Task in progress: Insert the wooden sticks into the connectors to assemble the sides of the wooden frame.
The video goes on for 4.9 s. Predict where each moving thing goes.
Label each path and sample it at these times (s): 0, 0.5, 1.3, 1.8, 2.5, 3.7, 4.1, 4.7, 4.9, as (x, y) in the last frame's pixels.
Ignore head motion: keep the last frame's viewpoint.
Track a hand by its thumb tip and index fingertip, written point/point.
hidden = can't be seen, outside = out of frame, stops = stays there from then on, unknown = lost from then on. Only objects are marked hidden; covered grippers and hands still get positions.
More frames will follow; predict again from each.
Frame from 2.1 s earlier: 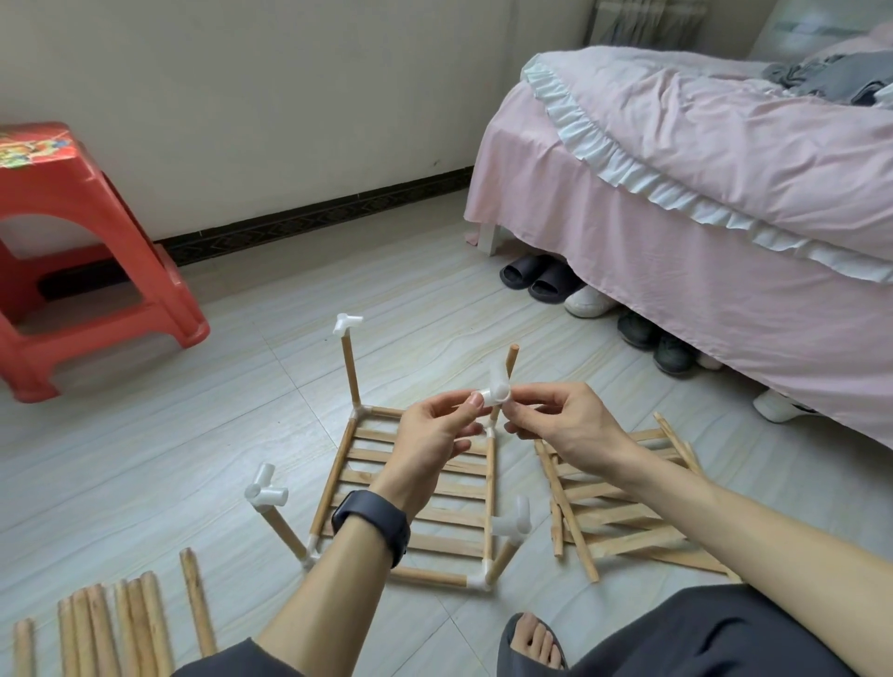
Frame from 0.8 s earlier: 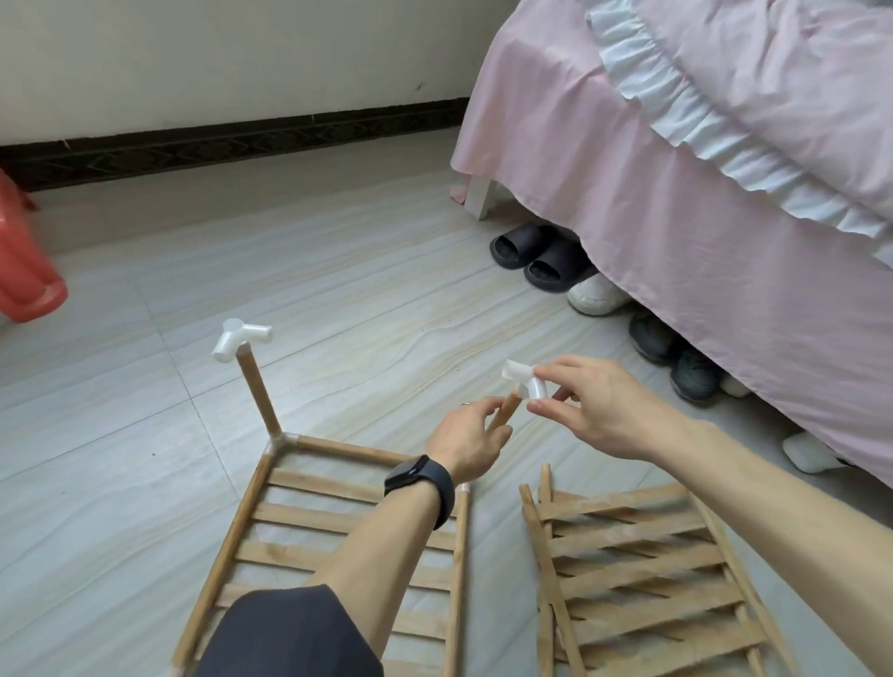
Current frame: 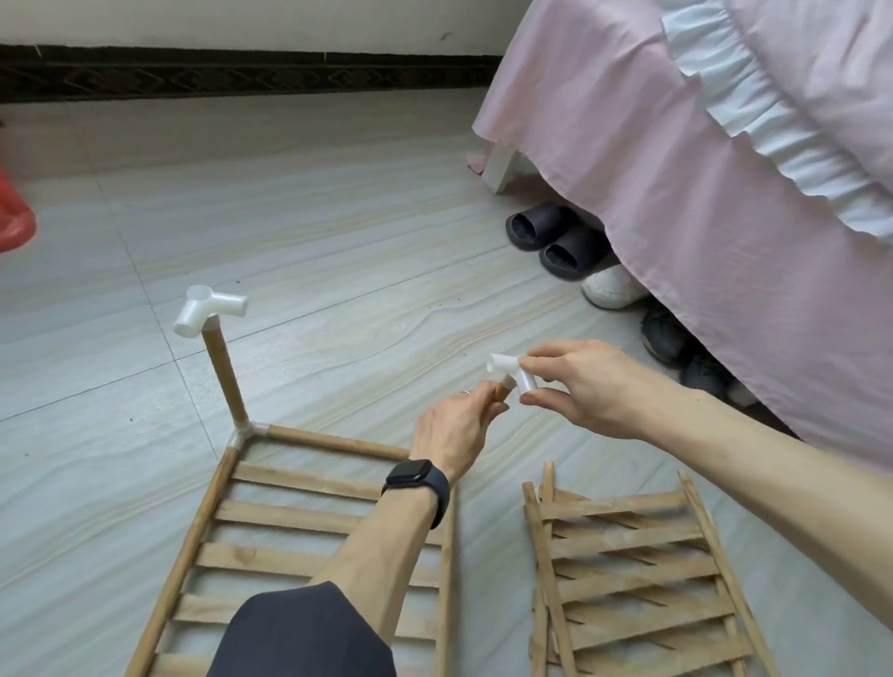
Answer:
white plastic corner connector: (511, 370) (461, 369) (462, 368) hidden hidden (464, 401) stops
left hand: (502, 399)/(492, 396) (454, 398)/(449, 398) (447, 401)/(451, 397) outside outside unknown
right hand: (518, 390)/(516, 371) (471, 392)/(465, 360) (468, 388)/(468, 363) (282, 466)/(287, 451) outside unknown

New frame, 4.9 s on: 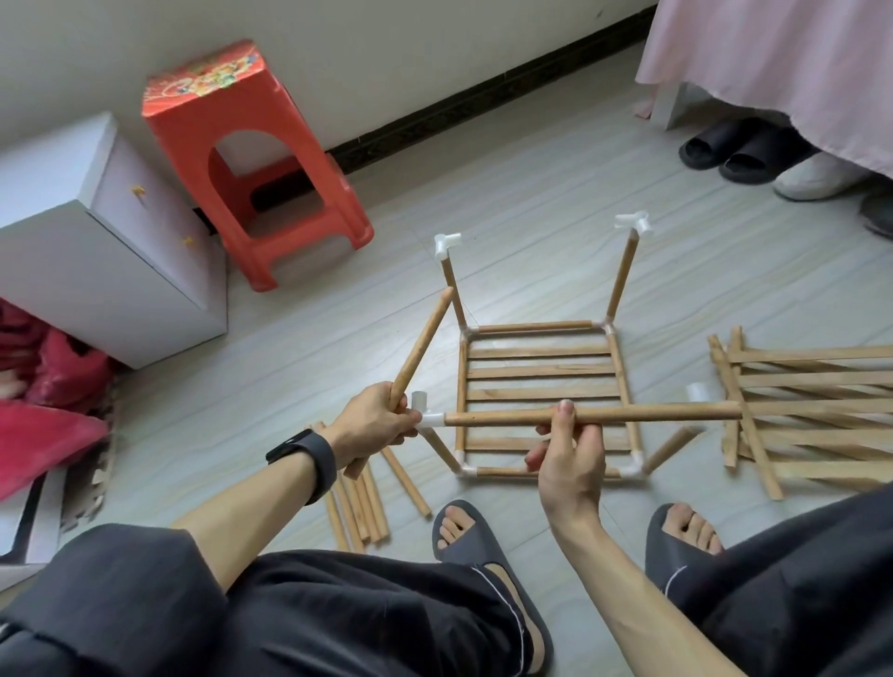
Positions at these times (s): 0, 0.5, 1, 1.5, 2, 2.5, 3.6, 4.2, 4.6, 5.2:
round wooden stick: (593, 415) (556, 409) (566, 418) (561, 412) (544, 410) (544, 413) (553, 410) (553, 410) hidden hidden
round wooden stick: (402, 382) (400, 383) (560, 327) (623, 359) (605, 353) (601, 354) (635, 284) (553, 188) (579, 181) (537, 207)
left hand: (418, 412)/(404, 410) (408, 408)/(401, 412) (561, 376)/(545, 360) (657, 404)/(623, 397) (632, 396)/(606, 390) (628, 398)/(603, 388) (601, 311)/(574, 313) (477, 227)/(470, 240) (432, 230)/(414, 218) (442, 237)/(445, 249)
right hand: (569, 402)/(547, 423) (529, 399)/(513, 416) (699, 414)/(703, 422) (681, 374)/(666, 403) (678, 356)/(668, 382) (686, 352)/(669, 387) (653, 271)/(643, 285) (530, 204)/(524, 216) (540, 199)/(536, 210) (506, 227)/(503, 237)

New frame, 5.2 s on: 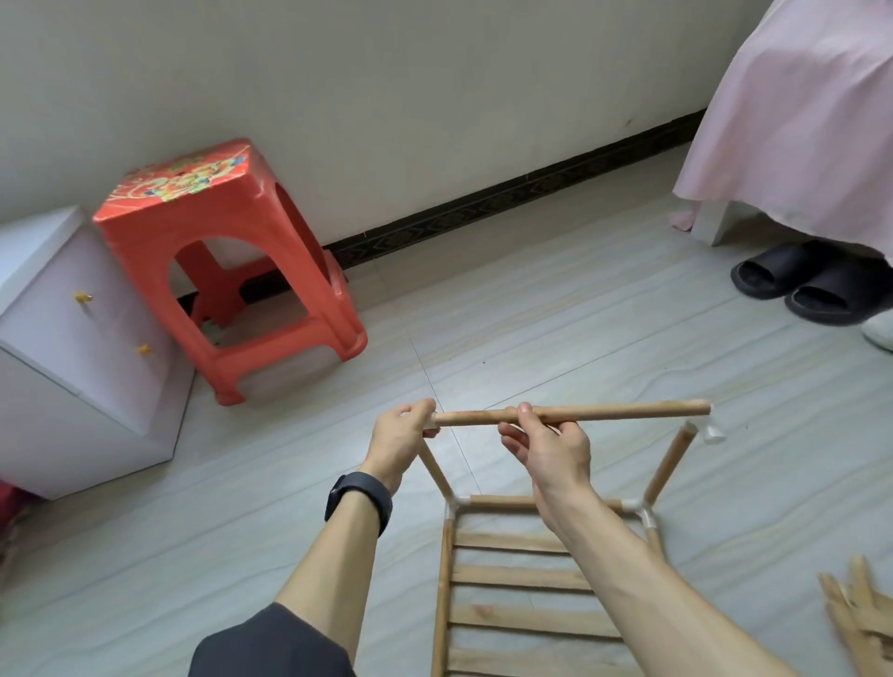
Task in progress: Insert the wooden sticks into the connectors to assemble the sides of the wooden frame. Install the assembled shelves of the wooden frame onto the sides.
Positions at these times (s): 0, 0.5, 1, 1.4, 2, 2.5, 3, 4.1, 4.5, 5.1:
white plastic corner connector: (706, 427) (706, 427) (685, 411) (691, 406) (681, 403) (683, 407) (716, 439) stops
round wooden stick: (572, 413) (537, 409) (551, 405) (545, 406) (543, 407) (541, 406) (536, 417) (554, 438) stops
slatted wooden shelf panel: (862, 628) (862, 628) (862, 628) (862, 628) (862, 628) (862, 628) (862, 628) outside (761, 415) (591, 667)
left hand: (432, 405)/(434, 426) (420, 406)/(425, 428) (609, 391)/(599, 369) (675, 409)/(659, 387) (676, 410)/(641, 399) (635, 408)/(647, 398) (657, 415)/(642, 408) (809, 428)/(737, 394) (493, 231)/(495, 242) (209, 422)/(265, 463)
right hand: (521, 407)/(517, 415) (480, 407)/(480, 422) (708, 378)/(704, 393) (711, 389)/(684, 415) (692, 382)/(660, 415) (684, 385)/(661, 409) (738, 482)/(737, 482) (860, 525)/(881, 523) (672, 532)/(700, 435) (888, 612)/(843, 639)

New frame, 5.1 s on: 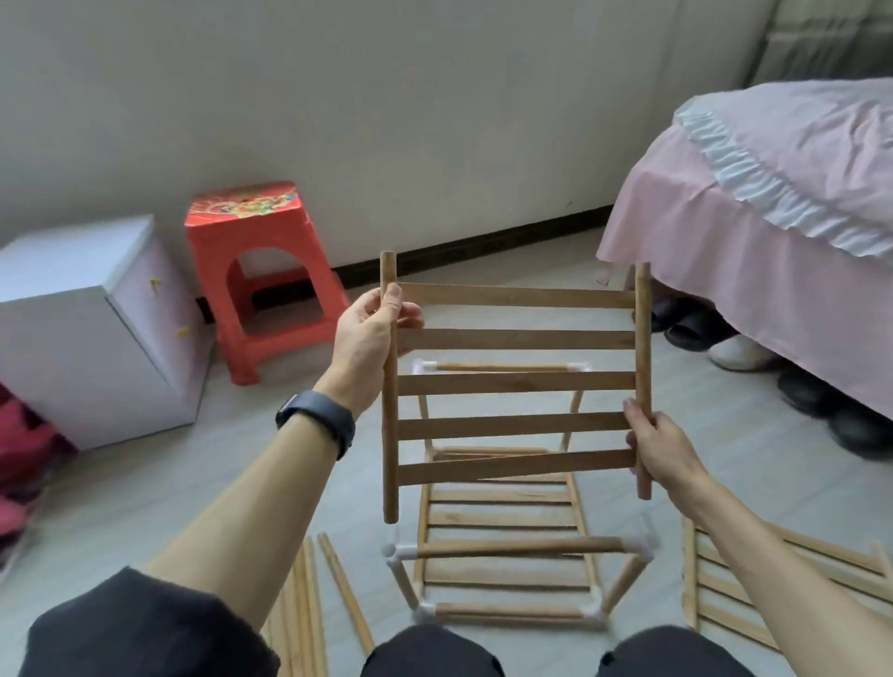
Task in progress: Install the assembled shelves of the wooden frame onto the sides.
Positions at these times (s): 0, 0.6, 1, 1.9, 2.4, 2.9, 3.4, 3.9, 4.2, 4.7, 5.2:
round wooden stick: (519, 547) (519, 547) (519, 547) (519, 547) (519, 547) (519, 547) (519, 547) (519, 547) (519, 547) (519, 547) (528, 519)
slatted wooden shelf panel: (516, 381) (503, 413) (518, 389) (505, 424) (507, 431) (508, 433) (512, 428) (513, 434) (520, 436) (525, 427) (525, 420)
left hand: (398, 285)/(412, 302) (396, 448)/(405, 462) (383, 452)/(410, 481) (404, 473)/(410, 490) (404, 475)/(412, 496) (407, 472)/(412, 492) (408, 467)/(414, 479) (410, 472)/(416, 491) (413, 468)/(416, 492) (478, 545)/(460, 495) (452, 530)/(453, 478)
right hand: (628, 395)/(621, 422) (609, 420)/(605, 444) (620, 412)/(613, 451) (600, 435)/(610, 464) (618, 470)/(617, 491) (622, 479)/(622, 518) (627, 478)/(625, 496) (635, 488)/(622, 494) (636, 489)/(628, 501) (569, 542)/(593, 501) (579, 536)/(585, 483)

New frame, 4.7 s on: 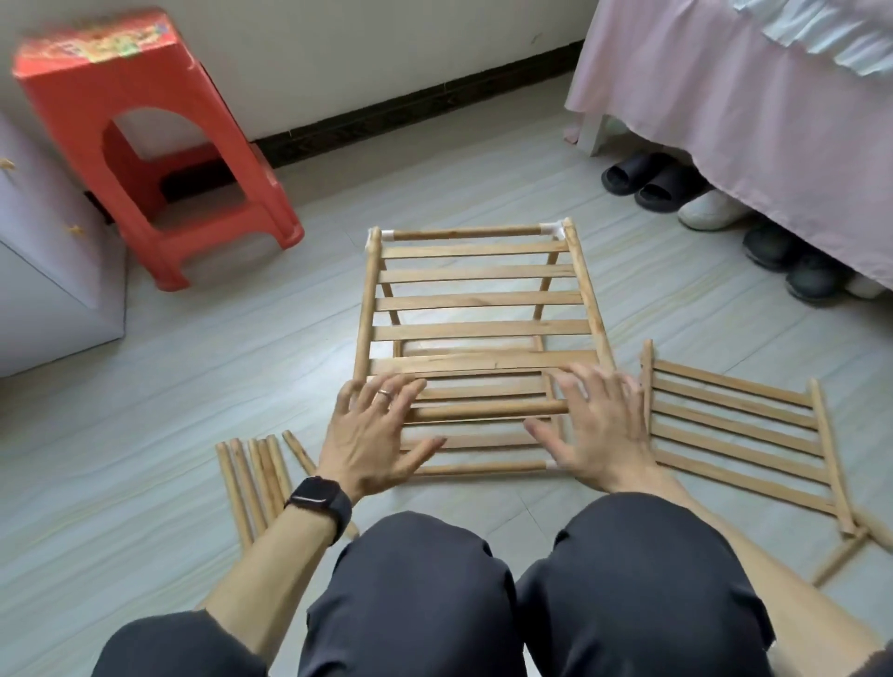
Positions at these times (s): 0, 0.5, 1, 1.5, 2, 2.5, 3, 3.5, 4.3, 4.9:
round wooden stick: (484, 409) (491, 390) (482, 388) (468, 383) (468, 388) (614, 252) stops
slatted wooden shelf panel: (481, 303) (482, 300) (481, 302) (480, 301) (476, 301) (491, 302) (503, 298) (526, 296) stops
wooden rack frame with legs: (474, 394) (477, 379) (471, 373) (472, 379) (469, 377) (478, 367) (487, 358) (511, 361) stops
left hand: (438, 429)/(417, 382) (413, 417)/(410, 365) (419, 414)/(410, 373) (403, 415)/(395, 378) (411, 417)/(401, 395) (433, 326)/(426, 296) (400, 319)/(385, 353) (471, 385)/(470, 411) (454, 385)/(449, 402) (450, 388)/(452, 405)
right hand: (532, 416)/(557, 374) (542, 409)/(549, 357) (522, 421)/(521, 368) (519, 405)/(522, 366) (537, 401)/(525, 366) (624, 312)/(572, 276) (453, 391)/(445, 360) (509, 409)/(512, 399) (525, 406)/(519, 401) (525, 398)/(523, 394)

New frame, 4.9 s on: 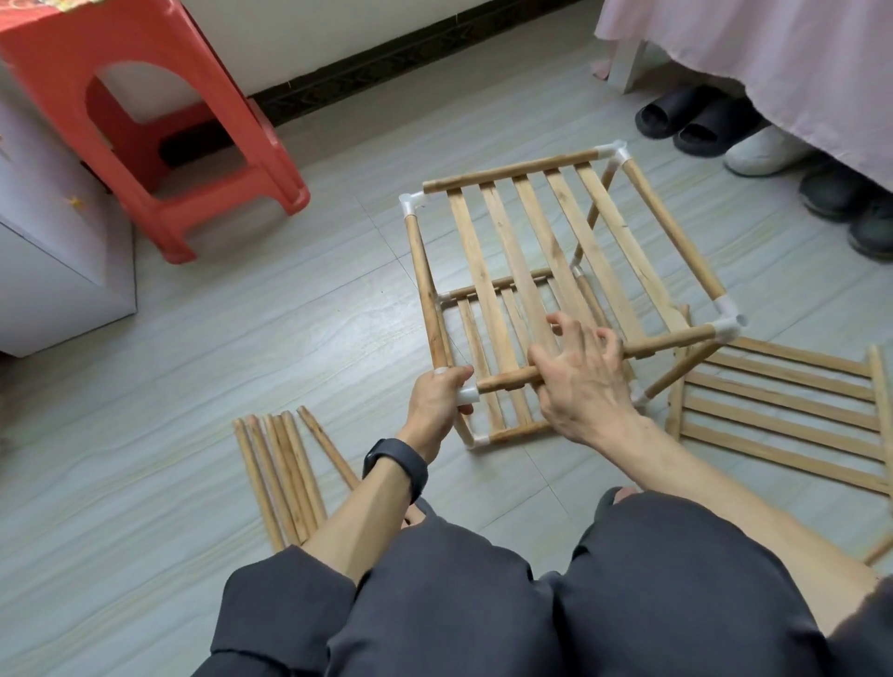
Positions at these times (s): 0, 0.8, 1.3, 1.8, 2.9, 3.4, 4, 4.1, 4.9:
white plastic corner connector: (410, 202) (410, 202) (410, 202) (410, 202) (451, 331) (471, 335) (495, 339) (495, 337) (485, 339)
round wooden stick: (426, 290) (426, 290) (476, 304) (566, 329) (604, 329) stops
slatted wooden shelf panel: (554, 261) (538, 240) (547, 235) (564, 230) stops
wooden rack frame with legs: (533, 342) (520, 325) (531, 304) (545, 306) stops
left hand: (466, 368)/(469, 387) (522, 349)/(522, 381) (460, 311)/(514, 246) (543, 340)/(556, 286) (467, 326)/(463, 357) (480, 331)/(479, 357) (480, 326)/(480, 349) (480, 326)/(480, 347) (484, 324)/(479, 341)
right hand: (549, 379)/(547, 374) (576, 349)/(569, 348) (528, 379)/(557, 308) (659, 346)/(618, 290) (493, 285)/(506, 304) (502, 284)/(514, 301) (502, 282)/(516, 299) (503, 282)/(518, 299) (501, 283)/(509, 302)

